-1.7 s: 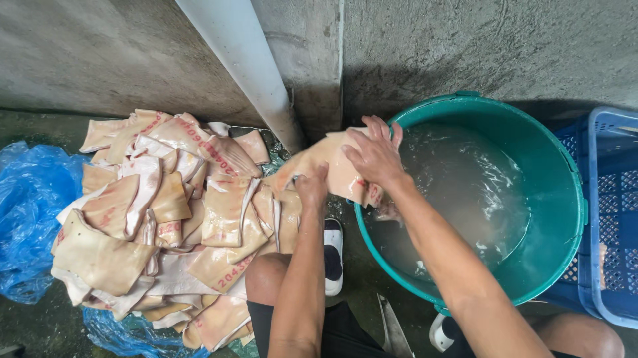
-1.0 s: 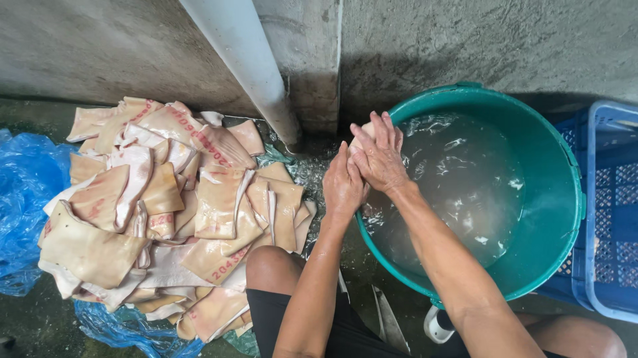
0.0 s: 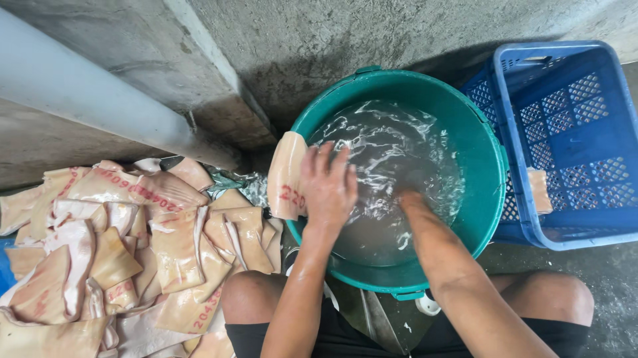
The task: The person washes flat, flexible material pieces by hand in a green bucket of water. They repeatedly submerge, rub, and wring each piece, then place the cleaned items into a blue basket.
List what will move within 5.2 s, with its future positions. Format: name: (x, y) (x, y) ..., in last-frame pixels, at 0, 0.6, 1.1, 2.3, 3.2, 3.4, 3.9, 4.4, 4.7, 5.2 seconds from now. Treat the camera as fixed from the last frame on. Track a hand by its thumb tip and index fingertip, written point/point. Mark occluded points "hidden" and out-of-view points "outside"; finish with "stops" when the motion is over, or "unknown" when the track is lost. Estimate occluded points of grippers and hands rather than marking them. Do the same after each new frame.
pork skin piece with red 2204 stamp: (288, 177) (288, 177) (304, 149) (298, 173) stops
pork skin piece with red 1400 stamp: hidden hidden hidden (429, 156) (358, 152) (348, 161) (359, 148) (404, 132) (420, 101) (393, 127)
folded pork skin piece with red stamp: hidden hidden (388, 222) (403, 216) (388, 217) (387, 228) (392, 224) (400, 231) (401, 239) (401, 239)
left hand: (350, 169)/(344, 148) (364, 181)/(365, 160) (315, 162)/(287, 126) (421, 181)/(402, 158) (358, 159)/(379, 160) (355, 157)/(371, 156) (361, 152)/(359, 147) (347, 159)/(346, 159) (346, 159)/(323, 148) (404, 174)/(380, 141)
right hand: (394, 198)/(406, 189) (372, 206)/(377, 196) (385, 180)/(385, 173) (429, 171)/(424, 160) (379, 241)/(379, 218) (386, 207)/(388, 196) (374, 163)/(381, 148) (432, 137)/(434, 126) (448, 111)/(445, 101) (393, 146)/(388, 139)

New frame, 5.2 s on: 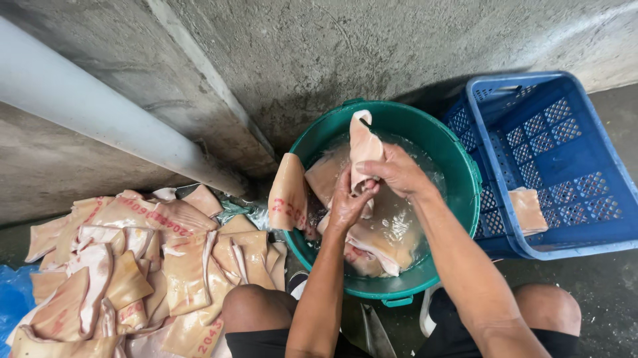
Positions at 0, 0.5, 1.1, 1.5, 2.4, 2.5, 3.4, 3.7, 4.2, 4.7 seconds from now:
pork skin piece with red 1400 stamp: (365, 149) (359, 167) (334, 172) (328, 175) (348, 151) (354, 157) (367, 180) (354, 166) (350, 176) (354, 166)
pale pink pork skin piece: hidden hidden (375, 171) (384, 189) hidden hidden hidden hidden hidden hidden
left hand: (379, 190)/(358, 162) (364, 201)/(358, 181) (330, 177)/(334, 169) (309, 180)/(316, 171) (365, 176)/(365, 168) (370, 186)/(371, 177) (355, 179)/(347, 180) (337, 183)/(342, 184) (343, 190)/(344, 198) (346, 184)/(357, 193)
right hand: (363, 165)/(360, 159) (367, 187)/(357, 181) (379, 172)/(385, 161) (413, 174)/(425, 168) (374, 159)/(369, 154) (364, 166)/(371, 157) (391, 158)/(400, 158) (342, 197)/(336, 184) (350, 190)/(355, 171) (344, 180)/(338, 177)

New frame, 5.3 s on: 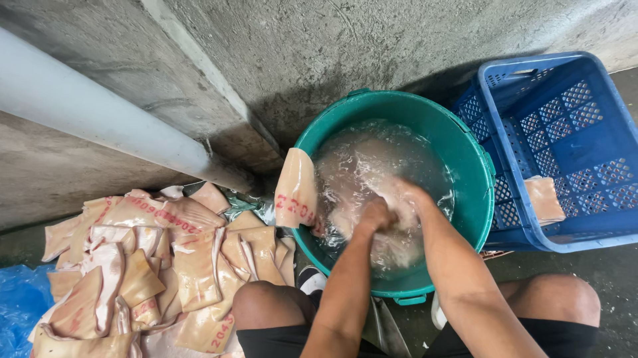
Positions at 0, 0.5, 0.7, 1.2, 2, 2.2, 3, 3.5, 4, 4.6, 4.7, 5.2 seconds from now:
pork skin piece with red 2204 stamp: (296, 189) (296, 189) (296, 189) (296, 189) (290, 208) (285, 213) (267, 219) (263, 235) (357, 234) (582, 186) (619, 181) (627, 190)
pork skin piece with red 1400 stamp: (379, 184) (363, 172) (365, 177) (385, 148) (202, 152) (187, 156) (201, 171) (244, 189) (353, 194) (626, 142) outside outside
left hand: (397, 216)/(382, 208) (360, 179)/(350, 192) (378, 193)/(360, 189) (367, 155)/(340, 132) (178, 157)/(150, 156) (162, 165)/(129, 161) (187, 195)/(169, 190) (246, 203)/(237, 189) (314, 251)/(334, 171) (490, 203)/(502, 190) (515, 193)/(523, 184) (565, 175)/(577, 168)
right hand: (390, 181)/(383, 172) (385, 190)/(370, 180) (394, 192)/(378, 182) (407, 131)/(401, 107) (309, 204)/(274, 169) (299, 202)/(285, 189) (296, 223)/(289, 207) (292, 218)/(279, 194) (416, 238)/(428, 214) outside outside outside

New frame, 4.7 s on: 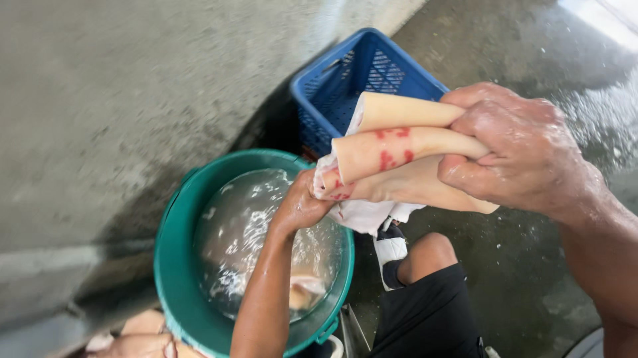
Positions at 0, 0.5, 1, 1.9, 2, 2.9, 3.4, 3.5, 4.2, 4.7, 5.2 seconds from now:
pork skin piece with red 2204 stamp: (394, 159) (429, 135) (380, 153) (372, 149) (372, 145) (398, 132) stops
pork skin piece with red 1400 stamp: (401, 111) (455, 106) (403, 126) (330, 153) (331, 148) hidden hidden hidden hidden hidden hidden
folded pork skin piece with red stamp: (304, 288) (304, 288) (304, 288) (304, 288) (304, 288) (304, 288) (304, 288) (305, 298) (302, 301) (305, 271) (289, 253)
left hand: (346, 193)/(349, 181) (387, 140)/(394, 128) (354, 163)/(352, 160) (353, 170)/(350, 155) (357, 162)/(359, 143) (289, 181)/(266, 145) (268, 288)/(242, 264) (264, 291)/(243, 268) (267, 304)/(237, 278) (281, 285)/(257, 260) (286, 247)/(273, 241)
right hand: (451, 152)/(456, 131) (474, 132)/(485, 124) (407, 142)/(415, 137) (383, 153)/(388, 139) (382, 147)/(388, 134) (291, 166)/(289, 134) (283, 280)/(269, 259) (298, 289)/(276, 265) (303, 272)/(290, 258) (302, 250)/(297, 236) (296, 265)/(283, 247)

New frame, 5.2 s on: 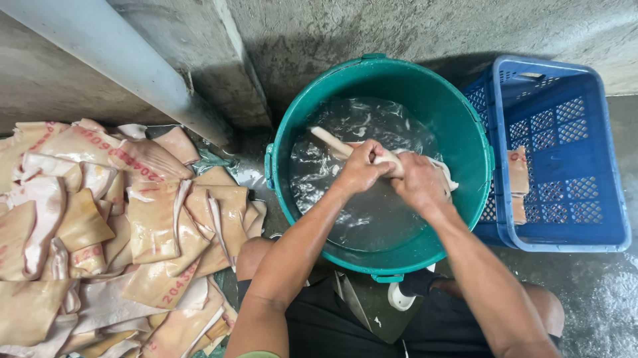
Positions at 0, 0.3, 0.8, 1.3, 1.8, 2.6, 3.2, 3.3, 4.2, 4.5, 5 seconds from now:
folded pork skin piece with red stamp: (399, 167) (396, 159) (406, 162) (397, 149) (374, 185) (386, 192) (447, 218) (439, 209) (449, 214) (449, 214) hidden
tan and white pork skin piece: (332, 141) (346, 115) (371, 143) (347, 150) (390, 176) (355, 131) (377, 121) (379, 115) (370, 151) (381, 161) (356, 176)
left hand: (391, 164)/(383, 151) (346, 150)/(359, 121) (356, 141)/(356, 136) (358, 179)/(361, 176) (364, 162)/(364, 155) (375, 178)/(379, 170) (393, 170)/(386, 158) (393, 155)/(385, 146) (380, 179)/(343, 144) (378, 172)/(349, 141) (345, 163)/(335, 166)
right hand: (395, 181)/(398, 158) (411, 171)/(404, 157) (429, 177)/(421, 158) (430, 141)/(424, 122) (410, 168)/(403, 152) (368, 185)/(372, 153) (389, 143)/(394, 128) (404, 130)/(401, 128) (388, 144)/(389, 148) (396, 144)/(392, 140) (345, 162)/(350, 144)

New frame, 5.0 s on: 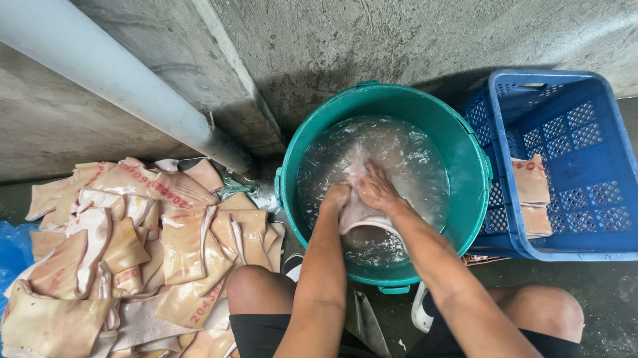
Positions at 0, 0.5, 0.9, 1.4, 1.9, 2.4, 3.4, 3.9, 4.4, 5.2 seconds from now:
tan and white pork skin piece: (364, 194) (360, 198) (362, 188) (370, 175) (371, 160) (372, 158) (356, 156) (343, 165) (344, 160) (277, 133)
left hand: (353, 182)/(345, 184) (351, 173)/(354, 180) (344, 171)/(332, 172) (361, 167)/(355, 169) (368, 187)/(348, 180) (344, 159)/(346, 172) (363, 163)/(353, 154) (343, 167)/(346, 167) (370, 182)/(370, 187) (296, 153)/(290, 138)
right hand: (352, 181)/(357, 164) (349, 181)/(348, 169) (356, 218)/(355, 188) (365, 174)/(360, 167) (399, 171)/(399, 178) (372, 160)/(377, 152) (407, 156)/(410, 170) (338, 180)/(343, 158) (358, 170)/(360, 165) (309, 139)/(302, 112)

